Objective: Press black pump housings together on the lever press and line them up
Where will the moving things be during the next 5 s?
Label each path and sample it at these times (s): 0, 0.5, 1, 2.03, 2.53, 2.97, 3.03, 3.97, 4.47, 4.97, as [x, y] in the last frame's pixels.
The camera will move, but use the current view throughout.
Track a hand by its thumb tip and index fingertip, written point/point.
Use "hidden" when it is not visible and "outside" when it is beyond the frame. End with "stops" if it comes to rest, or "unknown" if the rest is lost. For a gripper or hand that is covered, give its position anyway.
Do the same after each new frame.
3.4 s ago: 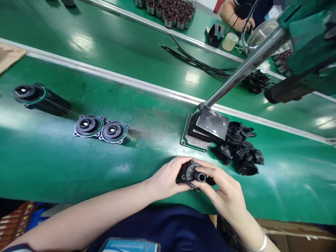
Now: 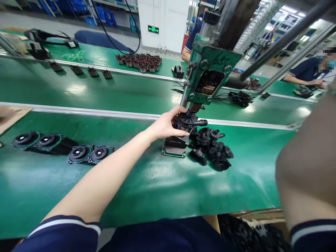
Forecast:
black pump body with green seal: [181, 124] [177, 122] [165, 140] [315, 158] [315, 158] hidden hidden hidden hidden hidden
black pump cover with spout: [189, 120] [185, 119] [172, 136] [331, 157] [331, 157] hidden hidden hidden hidden hidden
black pump body with green seal: [101, 154] [101, 154] [101, 154] hidden hidden hidden hidden [173, 172] [168, 173] [167, 173]
black pump cover with spout: hidden hidden hidden [217, 133] [217, 134] [235, 134] [232, 141] [185, 167] [177, 170] [175, 169]
left hand: [189, 134]/[186, 115] [187, 135]/[184, 115] [188, 152]/[183, 132] [183, 142]/[190, 129] [196, 96]/[190, 94] unknown

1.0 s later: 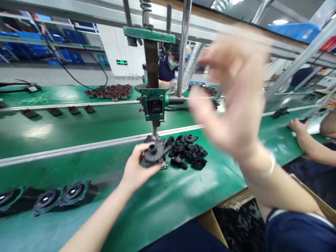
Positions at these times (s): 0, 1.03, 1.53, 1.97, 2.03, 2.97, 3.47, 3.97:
black pump body with green seal: [150, 158] [263, 137] [263, 137] hidden hidden hidden hidden hidden
black pump cover with spout: [155, 152] [270, 134] [270, 134] hidden hidden hidden hidden hidden
black pump body with green seal: [78, 193] hidden hidden hidden hidden [157, 186] [152, 189] [151, 189]
black pump cover with spout: hidden [191, 138] [192, 139] [200, 135] [198, 142] [165, 176] [158, 182] [156, 182]
left hand: [163, 161]/[154, 146] [162, 154]/[165, 142] [164, 113]/[158, 113] unknown
right hand: [196, 119]/[194, 79] [208, 134]/[209, 129] [187, 139]/[188, 136] [199, 134]/[197, 132] [199, 139]/[197, 137] [167, 176]/[168, 170] [162, 188]/[159, 179] [161, 187]/[158, 179]

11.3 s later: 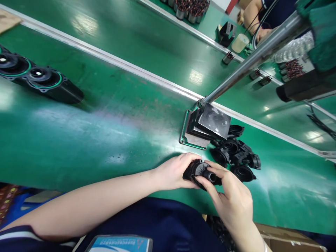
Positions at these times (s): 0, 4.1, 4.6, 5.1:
black pump body with green seal: [191, 172] [225, 191] [294, 185] [303, 186]
black pump cover with spout: [205, 174] [240, 198] [311, 188] [324, 194]
black pump body with green seal: [54, 84] [54, 84] [150, 94] [177, 155]
left hand: [200, 189]/[202, 161] [241, 228]/[271, 205] [154, 100]/[168, 85] [185, 177]/[194, 146]
right hand: [201, 179]/[211, 171] [233, 221]/[273, 197] [309, 182]/[333, 202] [236, 146]/[240, 143]

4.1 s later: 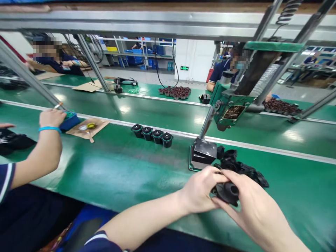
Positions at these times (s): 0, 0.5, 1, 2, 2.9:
black pump body with green seal: [219, 189] [333, 204] outside stops
black pump cover with spout: [229, 191] outside outside stops
black pump body with green seal: [167, 140] [169, 139] [197, 178] [197, 179] [186, 177]
black pump cover with spout: hidden hidden [233, 158] [214, 204] [199, 183]
left hand: [231, 209]/[232, 180] [168, 142]/[175, 133] [196, 191]/[196, 166] [200, 200]/[198, 173] [200, 199]/[198, 175]
right hand: [220, 199]/[224, 171] [335, 193]/outside [231, 164]/[235, 161] [216, 212]/[215, 200] [197, 185]/[202, 181]

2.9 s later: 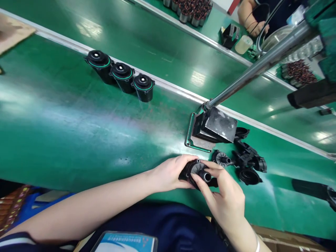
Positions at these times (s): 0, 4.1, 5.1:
black pump body with green seal: [187, 173] [216, 111] hidden
black pump cover with spout: [201, 175] [284, 124] hidden
left hand: [196, 189]/[199, 159] [253, 135]/[254, 106] [297, 159]/[287, 92]

